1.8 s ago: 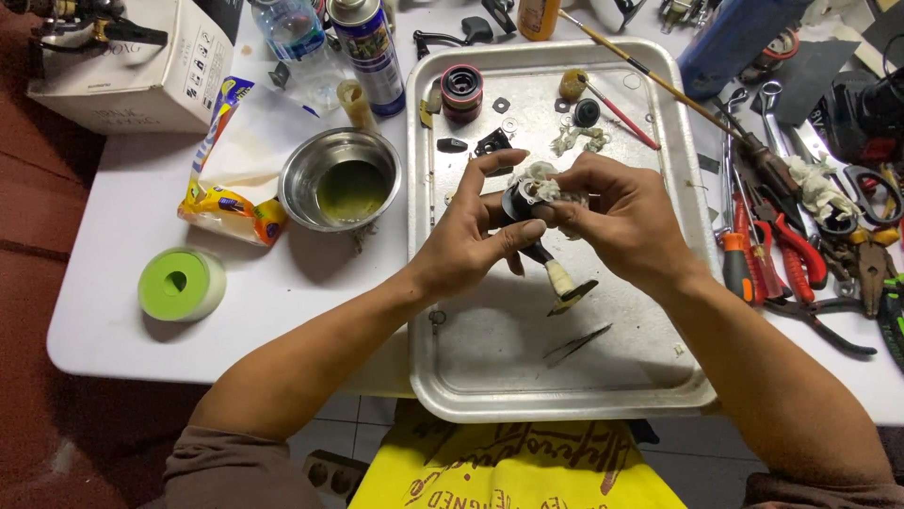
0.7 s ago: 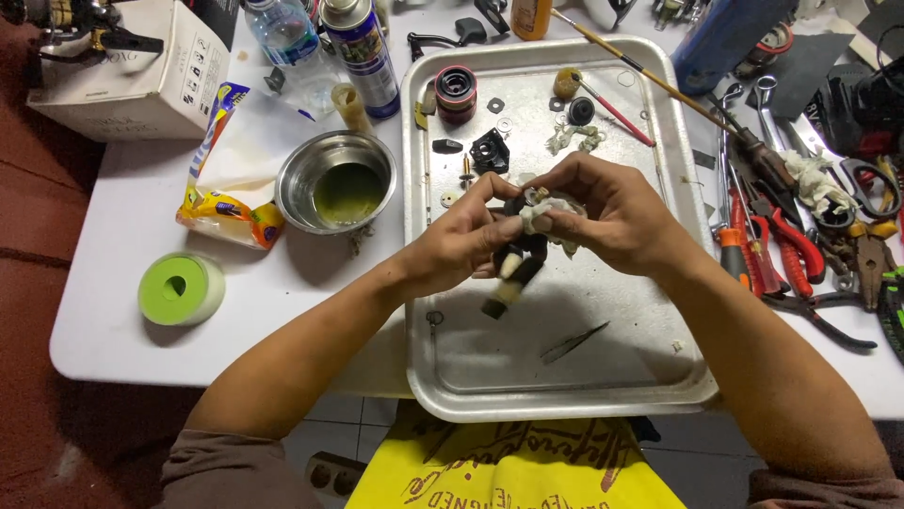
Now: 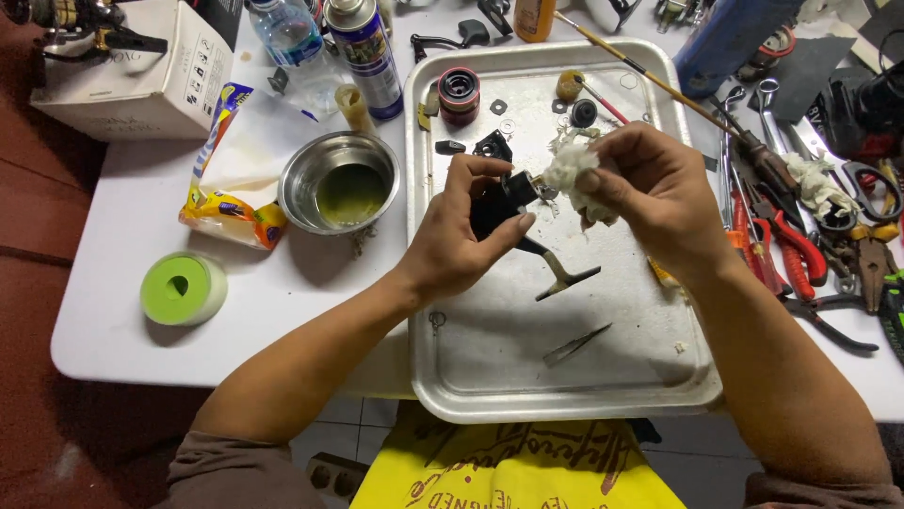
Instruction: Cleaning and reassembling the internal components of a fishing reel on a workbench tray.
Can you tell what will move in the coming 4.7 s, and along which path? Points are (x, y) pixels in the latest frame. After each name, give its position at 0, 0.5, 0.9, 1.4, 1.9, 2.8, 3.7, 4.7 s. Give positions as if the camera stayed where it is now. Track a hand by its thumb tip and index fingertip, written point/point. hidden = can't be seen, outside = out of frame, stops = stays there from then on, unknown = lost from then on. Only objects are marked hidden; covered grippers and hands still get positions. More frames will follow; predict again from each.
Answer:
black fishing reel body: (500, 206) (517, 229) (521, 237) (499, 211) (508, 234) (500, 228) (506, 257) (459, 196)
crumpled white tissue: (576, 173) (552, 203) (556, 202) (576, 190) (555, 216) (578, 239) (588, 218) (558, 266)
orange screwdriver with yellow handle: (655, 263) (655, 263) (655, 263) (655, 263) (655, 263) (655, 263) (655, 263) (639, 240)
left hand: (526, 223)/(506, 174) (537, 243)/(520, 198) (543, 254)/(525, 216) (521, 231)/(505, 181) (529, 252)/(517, 198) (503, 250)/(514, 200) (496, 285)/(564, 207) (498, 214)/(498, 186)
right hand: (585, 180)/(581, 160) (537, 194)/(538, 191) (538, 191)/(548, 207) (569, 186)/(562, 155) (535, 231)/(534, 205) (591, 247)/(571, 234) (589, 213)/(581, 203) (620, 237)/(667, 234)

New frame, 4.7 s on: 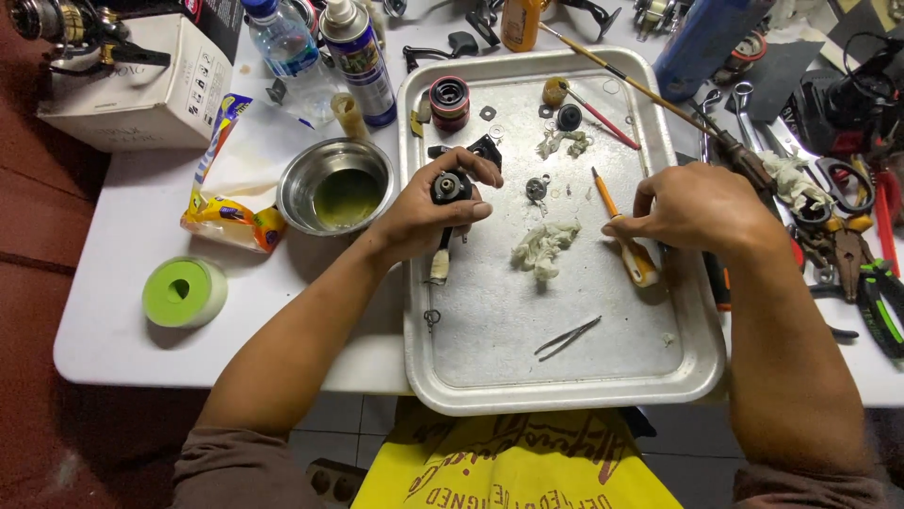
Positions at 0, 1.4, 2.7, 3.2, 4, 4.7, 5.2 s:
black fishing reel body: (449, 194) (493, 217) (487, 246) (488, 251) (491, 244) (444, 183) (443, 181)
orange screwdriver with yellow handle: (623, 233) (568, 191) (547, 231) (547, 242) (551, 225) (509, 142) (508, 141)
left hand: (487, 210)/(486, 184) (537, 227)/(538, 213) (507, 267)/(513, 236) (503, 274)/(511, 247) (519, 260)/(519, 236) (488, 189)/(486, 176) (485, 186)/(484, 176)
right hand: (605, 232)/(651, 228) (585, 168)/(578, 177) (583, 238)/(572, 228) (572, 250)/(562, 238) (588, 226)/(584, 212) (585, 277)/(571, 267) (592, 270)/(577, 260)

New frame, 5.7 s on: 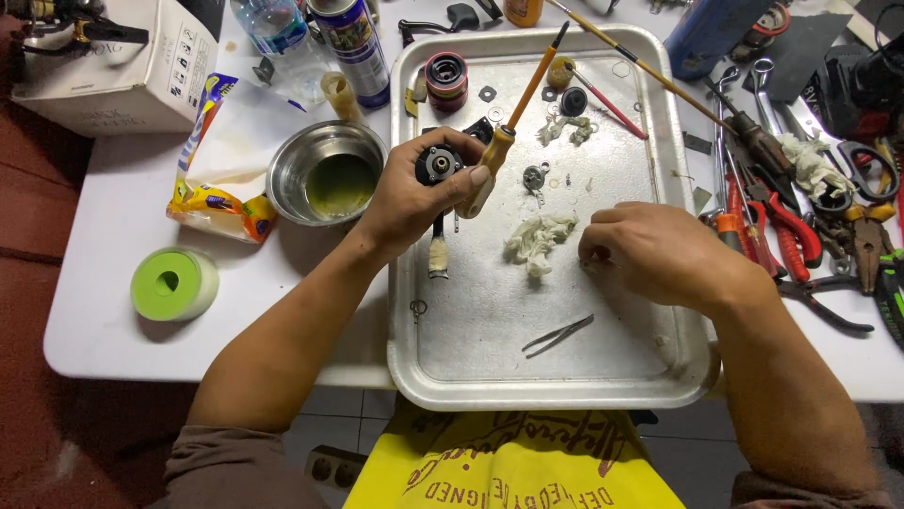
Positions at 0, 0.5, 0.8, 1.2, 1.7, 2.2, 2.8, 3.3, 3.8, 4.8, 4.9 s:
black fishing reel body: (438, 168) (441, 170) (443, 173) (445, 175) (448, 176) (456, 184) (465, 191) (443, 170) (445, 172) (456, 184) (466, 194)
orange screwdriver with yellow handle: (507, 130) (510, 134) (514, 137) (517, 140) (519, 144) (529, 153) (540, 163) (513, 135) (517, 138) (530, 155) (541, 164)
left hand: (484, 174)/(482, 161) (485, 178)/(486, 164) (487, 181)/(487, 166) (490, 185)/(491, 169) (493, 186)/(491, 172) (501, 195)/(500, 181) (511, 205)/(510, 192) (486, 178)/(485, 167) (490, 182)/(489, 171) (503, 196)/(502, 185) (510, 205)/(510, 190)
right hand: (620, 254)/(594, 260) (606, 264)/(593, 264) (598, 274)/(599, 268) (609, 262)/(578, 253) (598, 272)/(579, 260) (593, 275)/(586, 258) (607, 224)/(589, 197) (620, 214)/(606, 189) (623, 193)/(615, 175) (635, 157)/(645, 138) (625, 163)/(629, 153)

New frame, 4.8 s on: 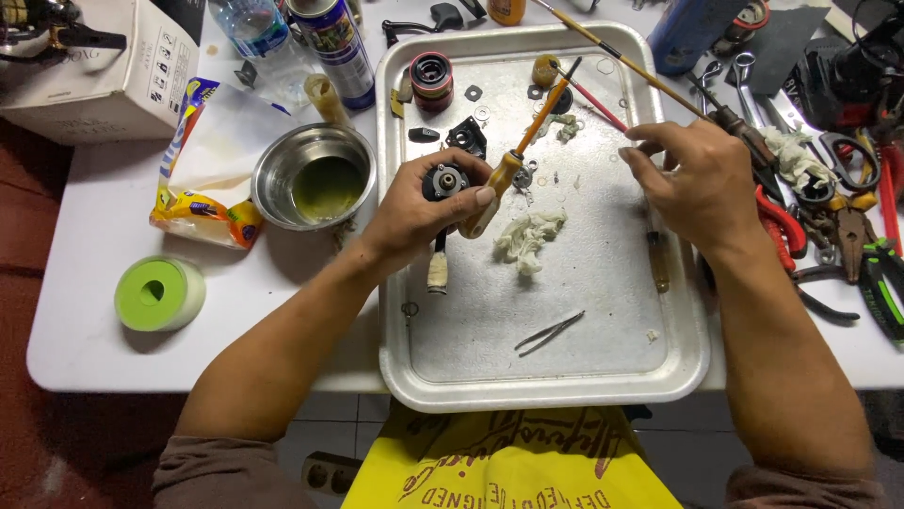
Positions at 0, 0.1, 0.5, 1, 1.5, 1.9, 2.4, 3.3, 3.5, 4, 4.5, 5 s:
black fishing reel body: (444, 185) (453, 195) (495, 236) (481, 228) (418, 157) (422, 162) (466, 202) (500, 284) (499, 286) (486, 287) stops
orange screwdriver with yellow handle: (517, 154) (527, 163) (569, 216) (644, 181) (640, 175) (633, 176) (656, 167) (590, 199) (570, 231) (561, 241) stops
metal gear with brass-tipped shaft: hidden hidden (439, 167) (439, 167) (439, 167) (439, 167) (439, 167) (439, 167) (439, 167) (442, 166) (444, 165) (517, 188)
left hand: (491, 196)/(490, 185) (498, 205)/(498, 190) (540, 253)/(541, 223) (530, 244)/(533, 215) (409, 134)/(443, 146) (418, 145)/(445, 148) (491, 247)/(491, 181) (513, 312)/(520, 270) (513, 317)/(518, 272) (493, 201)/(462, 195) (442, 187)/(425, 183) (495, 212)/(500, 208)
right hand: (622, 154)/(631, 135) (612, 160)/(615, 150) (550, 245)/(544, 218) (621, 175)/(611, 183) (625, 171)/(625, 178) (615, 173)/(619, 184) (630, 163)/(640, 165) (581, 223)/(598, 212) (565, 255)/(584, 241) (560, 264)/(583, 245) stops

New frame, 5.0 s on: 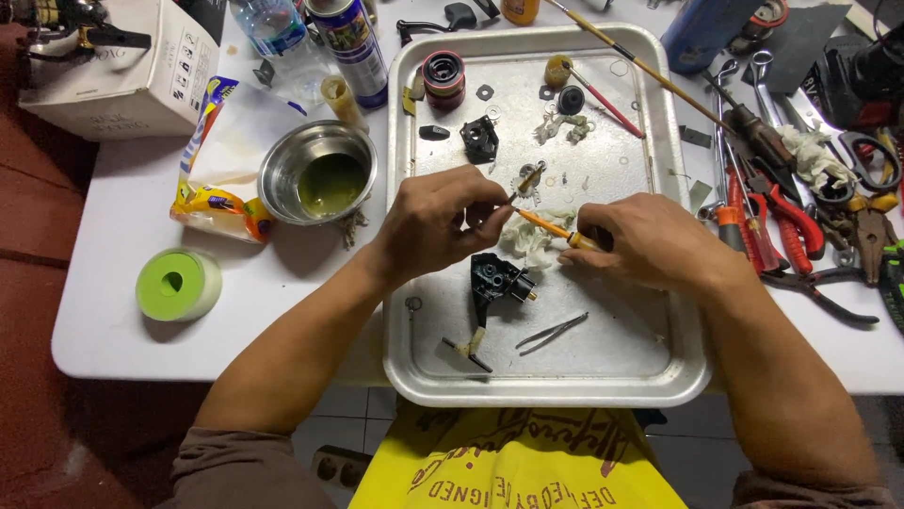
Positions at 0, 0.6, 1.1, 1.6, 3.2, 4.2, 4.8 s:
orange screwdriver with yellow handle: (572, 238) (571, 238) (570, 237) (571, 238) (563, 239) (569, 236) (585, 212)
metal gear with brass-tipped shaft: (525, 184) (522, 221) (521, 216) (479, 188) hidden hidden hidden
black reel rotor with bail wire: hidden hidden hidden hidden (826, 58) (484, 180) (472, 177)
left hand: (504, 207)/(509, 204) (516, 222)/(525, 220) (514, 219)/(521, 214) (468, 211)/(453, 213) (502, 190)/(484, 158) (466, 186)/(488, 111) (454, 166)/(465, 94)
right hand: (572, 258)/(589, 245) (571, 258)/(587, 244) (573, 259)/(589, 244) (572, 258)/(594, 253) (871, 65)/(862, 56) (571, 264)/(600, 243) (591, 227)/(582, 215)

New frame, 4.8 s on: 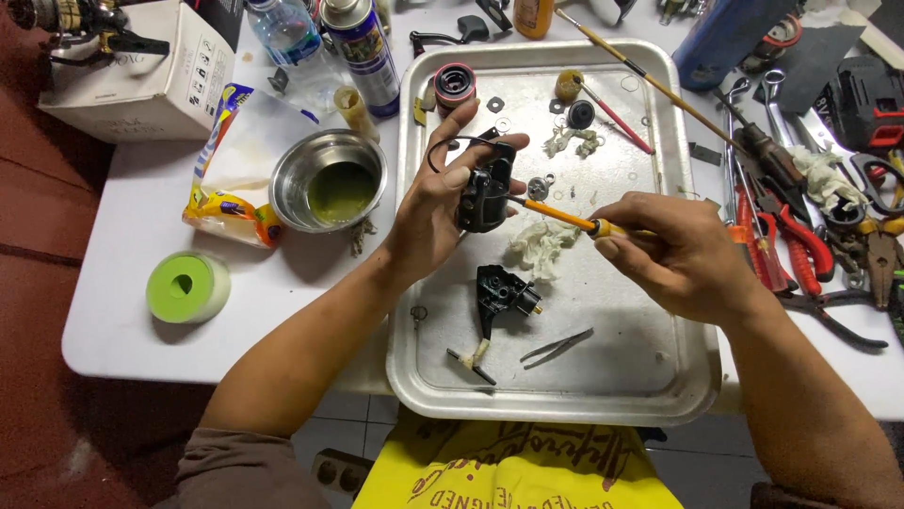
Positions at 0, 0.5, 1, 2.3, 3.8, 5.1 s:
orange screwdriver with yellow handle: (595, 228) (582, 239) (582, 231) (561, 229) (579, 205) (581, 199)
black reel rotor with bail wire: (483, 191) (478, 212) (476, 209) (463, 201) (469, 197) (469, 196)
left hand: (466, 180)/(477, 108) (475, 182)/(480, 122) (480, 172)/(463, 122) (451, 178)/(460, 158) (459, 165)/(441, 147) (457, 158)/(428, 128)
right hand: (600, 244)/(591, 231) (585, 258)/(580, 243) (583, 253)/(583, 226) (574, 215)/(545, 209) (664, 185)/(620, 176) (647, 202)/(645, 156)

